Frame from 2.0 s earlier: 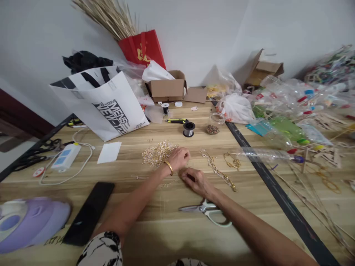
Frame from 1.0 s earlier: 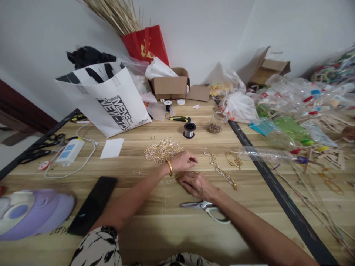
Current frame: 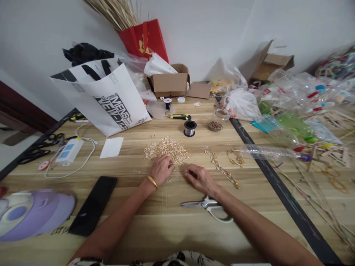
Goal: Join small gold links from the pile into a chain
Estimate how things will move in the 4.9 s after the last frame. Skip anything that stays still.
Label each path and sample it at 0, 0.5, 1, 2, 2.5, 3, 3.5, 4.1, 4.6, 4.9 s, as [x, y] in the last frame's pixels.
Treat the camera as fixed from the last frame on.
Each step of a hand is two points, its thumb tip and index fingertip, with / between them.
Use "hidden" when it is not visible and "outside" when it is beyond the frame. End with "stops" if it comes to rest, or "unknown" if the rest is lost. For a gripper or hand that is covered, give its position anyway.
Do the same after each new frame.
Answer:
thin partly assembled gold link chain: [172, 180] [172, 181] [171, 181] [170, 180] [171, 181] [180, 180] [180, 182] stops
left hand: [175, 166]/[173, 165] [175, 164]/[176, 166] [175, 161]/[175, 164] [184, 166]/[182, 168] [180, 166]/[181, 166] [179, 179]/[178, 181] [176, 182]/[177, 184] [175, 185]/[176, 187] [170, 186]/[173, 187] [170, 187]/[171, 189]
right hand: [187, 174]/[185, 176] [186, 174]/[185, 177] [186, 175]/[185, 178] [183, 180]/[179, 180] [184, 176]/[182, 178] [188, 172]/[187, 175] stops

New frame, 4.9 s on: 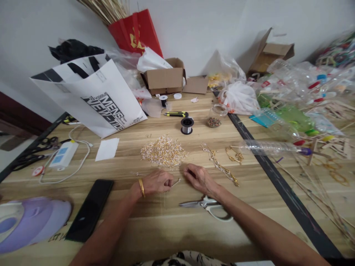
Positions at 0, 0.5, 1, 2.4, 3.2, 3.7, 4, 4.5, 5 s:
left hand: [167, 188]/[169, 190] [168, 191]/[166, 192] [167, 191]/[165, 193] [179, 180]/[181, 181] [181, 180]/[180, 180] [180, 179]/[180, 180] [180, 179]/[180, 180] [180, 179]/[180, 179] [178, 160]/[178, 160]

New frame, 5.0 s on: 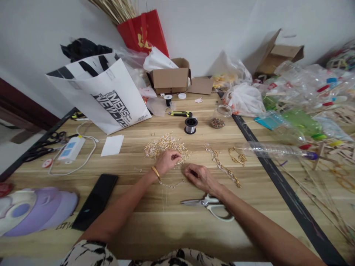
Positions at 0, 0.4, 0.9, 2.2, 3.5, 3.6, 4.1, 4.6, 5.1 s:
left hand: [180, 158]/[181, 159] [183, 157]/[182, 158] [182, 153]/[181, 156] [177, 161]/[176, 160] [182, 170]/[183, 171] stops

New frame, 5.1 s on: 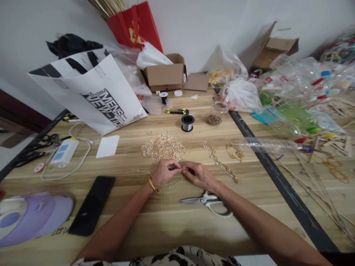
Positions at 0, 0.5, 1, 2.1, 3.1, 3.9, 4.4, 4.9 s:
left hand: [182, 170]/[181, 170] [182, 170]/[180, 170] [181, 161]/[181, 161] [194, 148]/[193, 149] [179, 163]/[178, 162] [181, 167]/[180, 168] stops

